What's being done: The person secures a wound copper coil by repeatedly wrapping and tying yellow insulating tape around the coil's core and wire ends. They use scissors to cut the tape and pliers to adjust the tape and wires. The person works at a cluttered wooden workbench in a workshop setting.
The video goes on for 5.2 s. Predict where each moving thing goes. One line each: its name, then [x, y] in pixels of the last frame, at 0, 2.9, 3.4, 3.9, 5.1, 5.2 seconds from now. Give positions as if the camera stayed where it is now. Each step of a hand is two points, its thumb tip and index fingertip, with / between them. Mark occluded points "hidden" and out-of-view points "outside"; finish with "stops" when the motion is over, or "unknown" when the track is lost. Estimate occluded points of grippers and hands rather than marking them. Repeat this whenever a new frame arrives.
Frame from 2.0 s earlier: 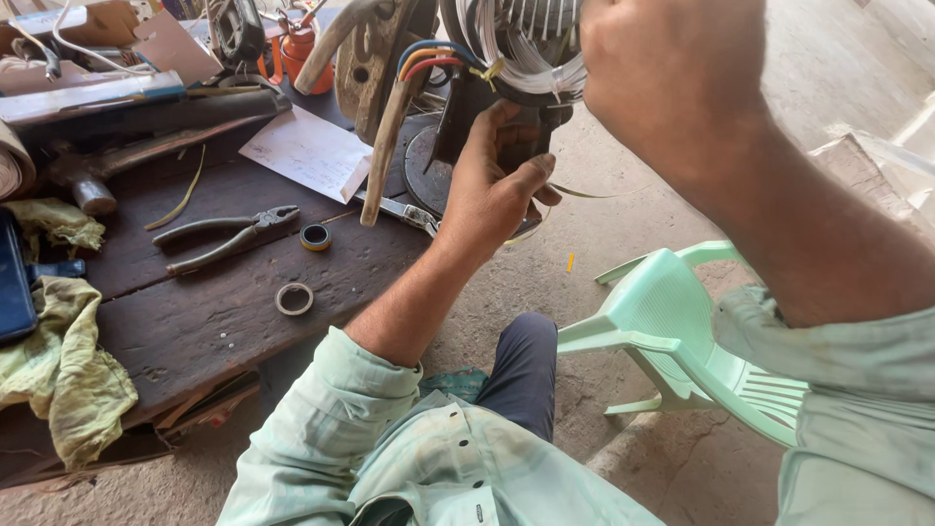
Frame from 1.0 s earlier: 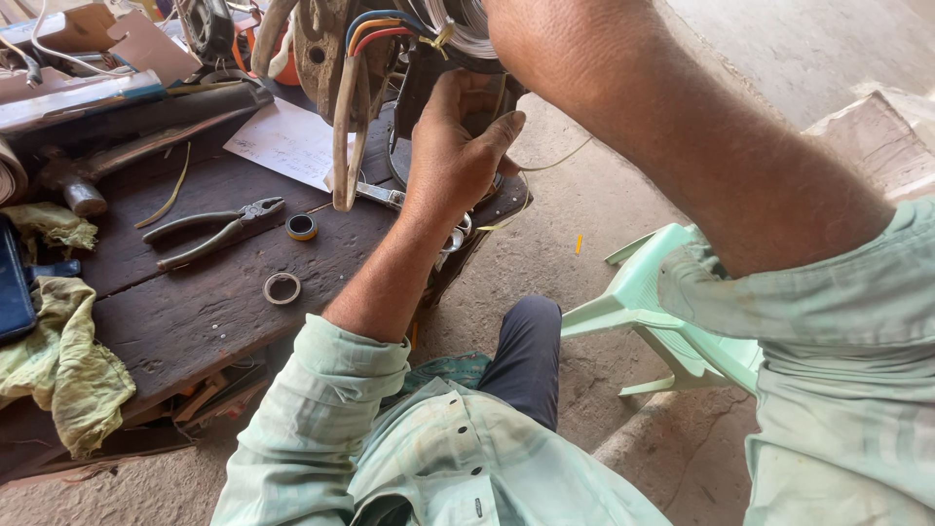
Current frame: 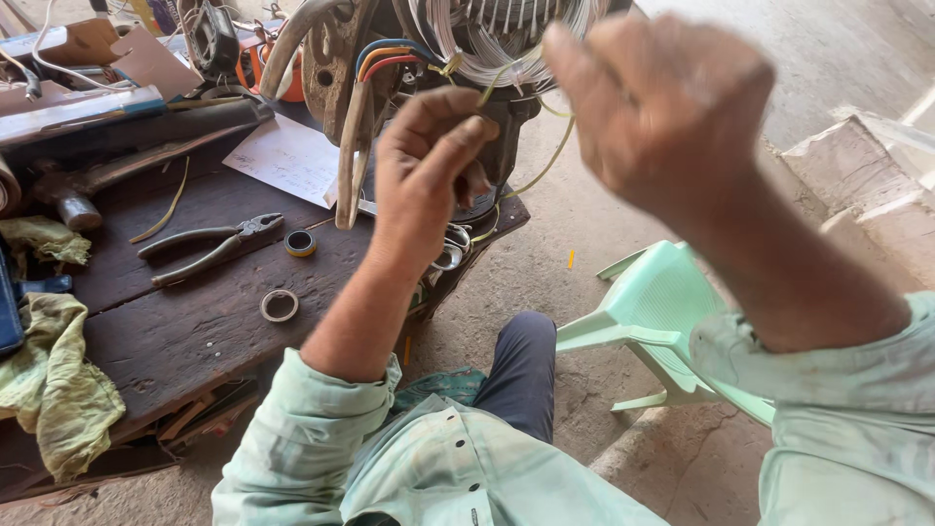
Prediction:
thin yellow tape strip: [555, 149] [546, 169] [524, 135] [457, 92] [526, 64] [521, 64]
left hand: [473, 128]/[473, 106] [493, 138]/[487, 130] [473, 158]/[465, 144] [443, 160]/[442, 144] [473, 153]/[474, 145] [481, 156]/[481, 148]

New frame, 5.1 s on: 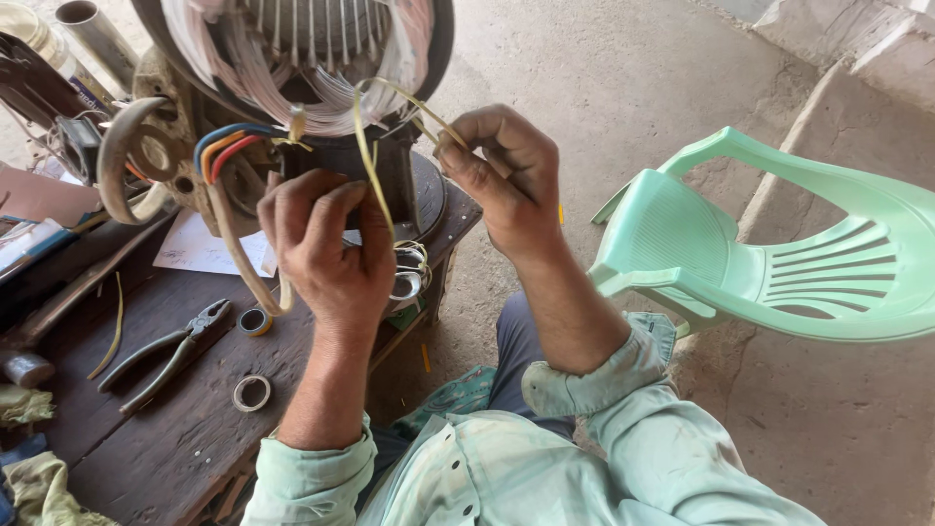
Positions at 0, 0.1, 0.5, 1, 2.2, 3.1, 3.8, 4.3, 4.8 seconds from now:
thin yellow tape strip: [383, 88] [376, 91] [403, 118] [410, 114] [417, 171] [412, 181] [413, 175] [415, 189] [397, 157]
left hand: [368, 197]/[362, 191] [377, 197]/[370, 193] [414, 216]/[406, 201] [384, 202]/[375, 198] [422, 241]/[436, 210] [414, 300]/[423, 286] [497, 382]/[503, 364] [488, 298]/[478, 295] [463, 337]/[452, 335]
right hand: [452, 152]/[451, 149] [439, 166]/[441, 158] [389, 171]/[413, 150] [452, 177]/[426, 163] [428, 248]/[426, 246] [451, 38]/[426, 44] [407, 83]/[390, 73] [309, 56]/[296, 49] [464, 52]/[472, 71]

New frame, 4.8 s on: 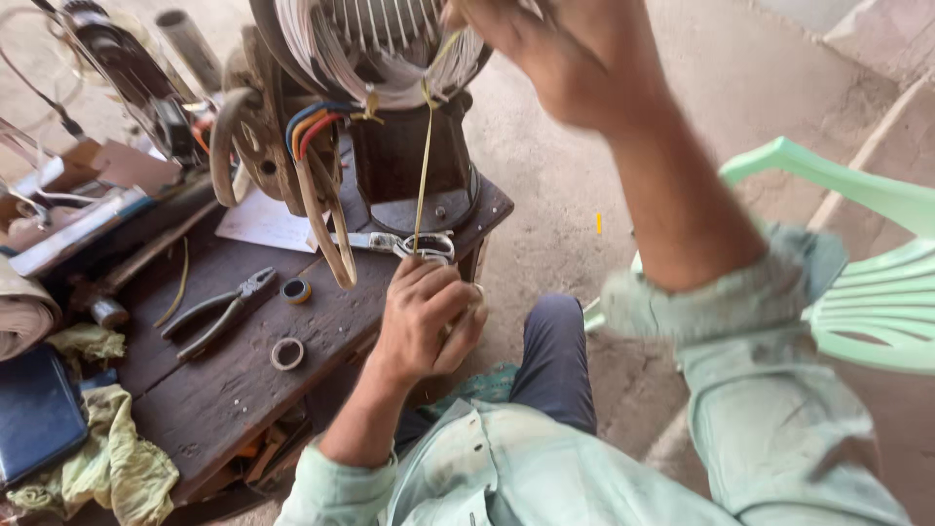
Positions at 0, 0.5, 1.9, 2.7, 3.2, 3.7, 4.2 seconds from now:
thin yellow tape strip: [428, 131] [436, 100] [433, 107] [499, 208] [531, 203] [544, 196] [514, 235]
left hand: [479, 309]/[470, 307] [468, 214]/[463, 202] [467, 177]/[467, 164] [460, 163]/[455, 166] [479, 160]/[478, 160] [482, 157]/[477, 154] [457, 147]/[446, 108]
right hand: [491, 33]/[497, 52] [498, 146]/[495, 142] [464, 125]/[458, 90] [471, 133]/[461, 106] [485, 131]/[504, 133] [468, 90]/[481, 85] [486, 90]/[495, 100]

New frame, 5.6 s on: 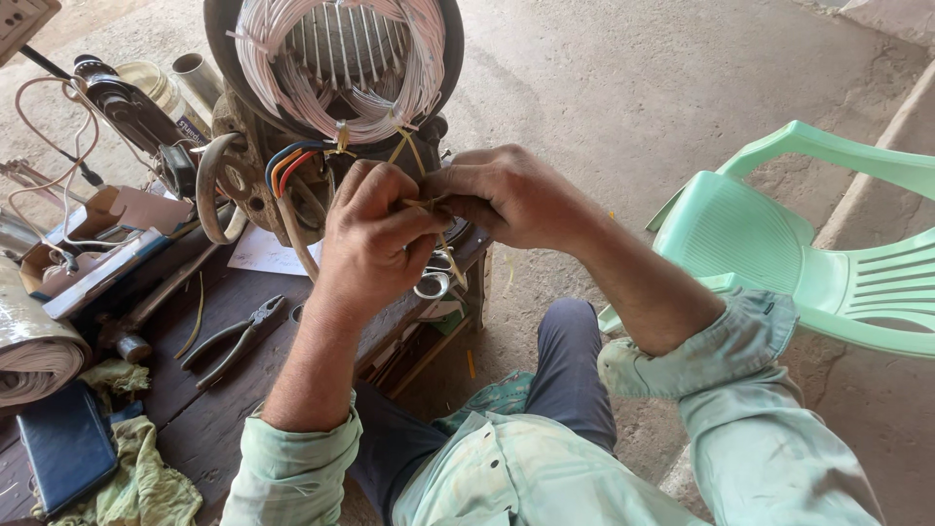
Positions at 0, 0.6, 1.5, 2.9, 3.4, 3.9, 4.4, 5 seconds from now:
thin yellow tape strip: [413, 153] [413, 145] [427, 129] [429, 175] [420, 166] [408, 162] [395, 177] [417, 177]
large metal scissors: [432, 278] [432, 278] [432, 278] [432, 278] [436, 258] [448, 274] [539, 284] [531, 185]
left hand: [434, 226]/[442, 219] [413, 187]/[420, 169] [341, 204]/[335, 208] [375, 191]/[375, 200] [444, 180]/[391, 170] [413, 172]/[388, 167] [389, 221]/[377, 227] [442, 225]/[435, 232]
right hand: [446, 209]/[422, 189] [438, 188]/[428, 169] [565, 90]/[549, 104] [450, 230]/[428, 252] [431, 291]/[417, 273] [469, 292]/[479, 289] [549, 341]/[557, 335] [539, 212]/[593, 197]

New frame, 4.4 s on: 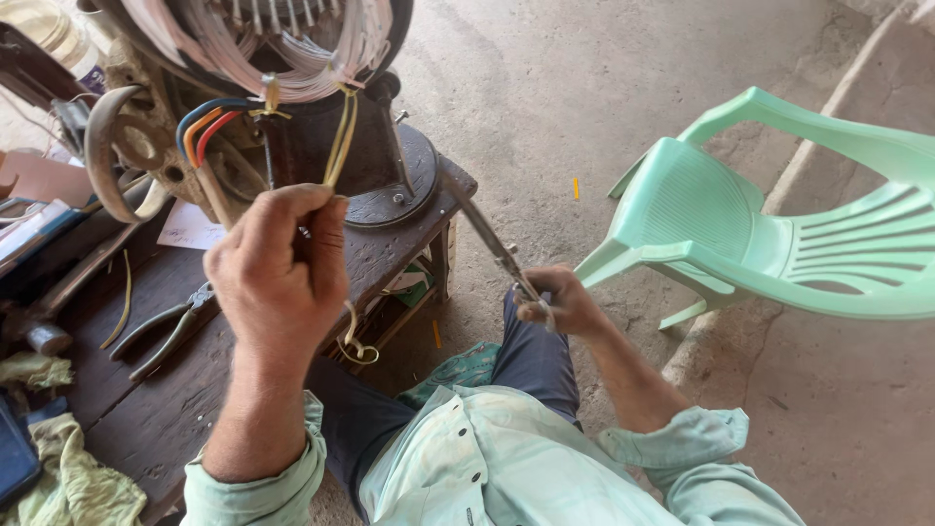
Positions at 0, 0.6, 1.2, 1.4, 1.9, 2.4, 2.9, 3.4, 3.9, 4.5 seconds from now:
thin yellow tape strip: [342, 143] [366, 143] [381, 144] [379, 141] [391, 146] [290, 292] [273, 340] [387, 293] [433, 253] [503, 253]
large metal scissors: [505, 260] [487, 157] [429, 128] [434, 124] [429, 126] [444, 240] [359, 222] [352, 217] stops
left hand: [337, 194]/[323, 201] [397, 198]/[390, 208] [428, 200]/[424, 208] [428, 199]/[422, 205] [432, 197]/[426, 198] [290, 272]/[266, 278] [231, 277]/[229, 282] [395, 288]/[395, 278] [440, 244]/[436, 247] [399, 113]/[353, 57]
right hand: [515, 316]/[522, 308] [505, 182]/[561, 165] [450, 140]/[507, 135] [452, 138]/[507, 136] [437, 157]/[496, 143] [458, 257]/[487, 237] [387, 250]/[411, 223] [405, 273]/[404, 267] [463, 280]/[447, 291] [548, 216]/[531, 212]

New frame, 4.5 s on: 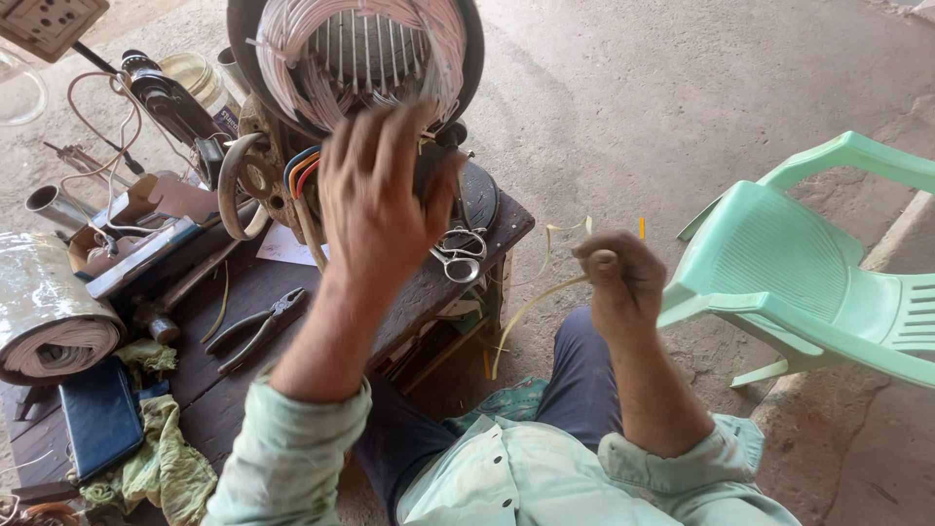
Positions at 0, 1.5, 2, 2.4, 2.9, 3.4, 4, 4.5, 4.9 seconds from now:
thin yellow tape strip: [552, 289] [483, 226] [517, 147] [498, 203] [497, 201] [510, 128] [437, 189] [413, 194] [459, 187]
left hand: [462, 158]/[427, 112] [463, 213]/[455, 194] [402, 128]/[398, 33] [399, 100]/outside [424, 96]/[432, 53] [375, 103]/[382, 103] [429, 316]/[431, 309] [447, 318]/[446, 311] [430, 241]/[427, 234]
right hand: [599, 256]/[582, 251] [489, 235]/[496, 201] [530, 156]/[532, 178] [500, 116]/[504, 134] [481, 102]/[490, 113] [511, 135]/[518, 116] [487, 160]/[486, 156] [461, 272]/[460, 219] [492, 231]/[509, 226]

